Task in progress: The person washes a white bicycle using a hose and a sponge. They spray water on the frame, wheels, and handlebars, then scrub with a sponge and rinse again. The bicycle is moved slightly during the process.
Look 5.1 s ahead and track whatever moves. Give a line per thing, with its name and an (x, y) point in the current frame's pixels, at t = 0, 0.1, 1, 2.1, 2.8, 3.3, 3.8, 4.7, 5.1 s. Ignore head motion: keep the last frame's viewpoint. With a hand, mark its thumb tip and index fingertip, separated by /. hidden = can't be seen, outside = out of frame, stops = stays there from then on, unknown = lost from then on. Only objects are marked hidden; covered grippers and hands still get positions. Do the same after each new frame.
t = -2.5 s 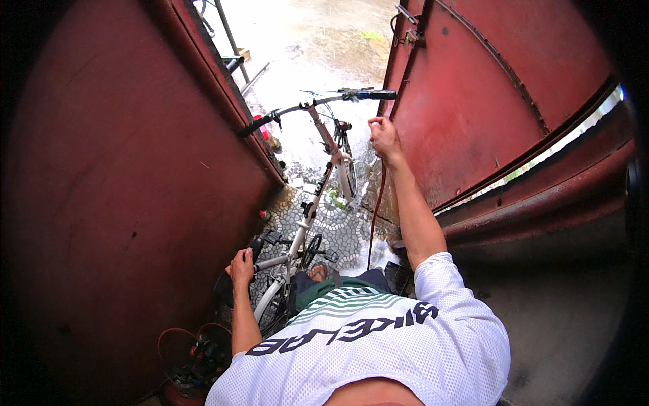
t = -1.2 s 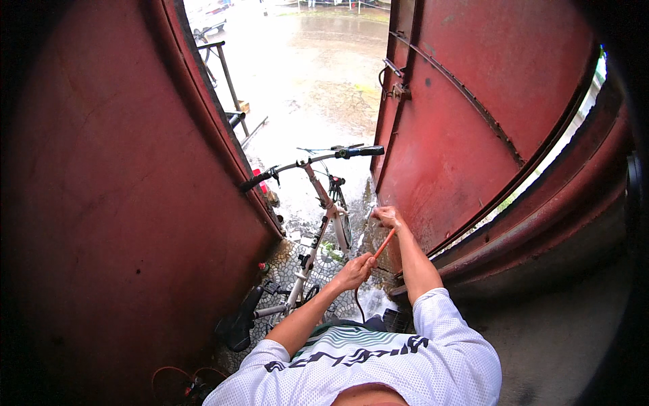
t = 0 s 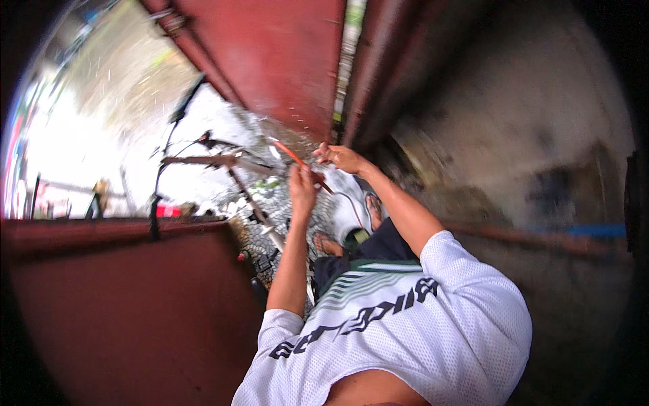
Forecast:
white folding bicycle: (260, 215) (260, 215) (260, 215) (260, 215) (271, 227) (273, 227) (256, 208) (197, 173) (185, 164)
orange water hose: (309, 171) (338, 174) (448, 261) (379, 239) (349, 239) stops
left hand: (314, 164)/(318, 168) (334, 156)/(339, 162) (402, 260)/(398, 256) (284, 342)/(284, 339) (281, 336)/(283, 334) (280, 339)/(291, 325) (281, 326)/(295, 313) (196, 238)/(214, 240) (163, 204)/(181, 214)
right hand: (330, 148)/(320, 151) (357, 175)/(349, 176) (485, 265)/(479, 266) (400, 228)/(405, 223) (260, 107)/(253, 84) (197, 126)/(184, 108) (174, 112)/(165, 108) (144, 74)/(140, 75) (124, 81)/(120, 83)

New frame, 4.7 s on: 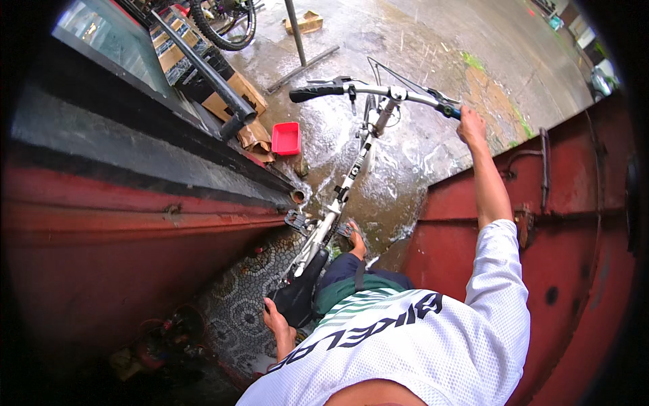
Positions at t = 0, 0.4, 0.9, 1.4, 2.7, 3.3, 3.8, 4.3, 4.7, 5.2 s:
white folding bicycle: (338, 203) (346, 175) (348, 124) (345, 83) (335, 69) (332, 69) (371, 82) (383, 84) (362, 80) (345, 73)
left hand: (265, 298)/(269, 299) (287, 259)/(283, 266) (311, 174)/(306, 192) (298, 106)/(295, 127) (285, 96)/(283, 104) (283, 98)/(290, 107) (323, 134)/(327, 139) (325, 119)/(332, 123) (310, 154)/(314, 159) (326, 210)/(328, 214)
right hand: (464, 121)/(463, 112) (450, 71)/(447, 63) (423, 22)/(420, 17) outside (293, 77)/(284, 69) (296, 79)/(297, 71) (365, 75)/(374, 72) (375, 68)/(389, 72) (353, 72)/(360, 72) (307, 70)/(313, 72)

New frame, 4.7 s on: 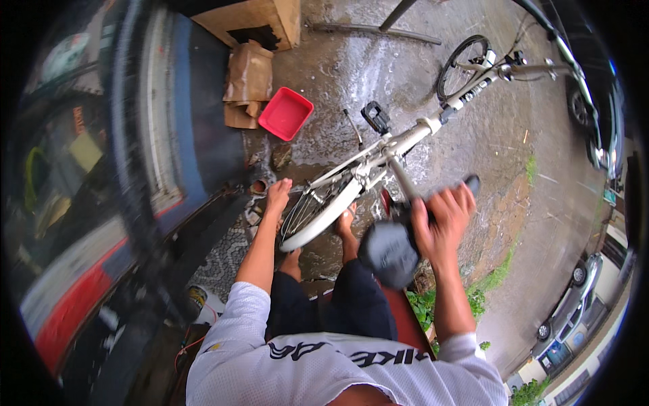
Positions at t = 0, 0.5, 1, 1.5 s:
white folding bicycle: (426, 128) (435, 149) (407, 83) (407, 83)
left hand: (287, 178)/(291, 179) (262, 274)/(263, 272) (263, 314)/(265, 310) (248, 330)/(250, 327)
right hand: (419, 202)/(430, 211) (347, 128)/(361, 126) (354, 178)/(371, 143) (236, 344)/(230, 335)

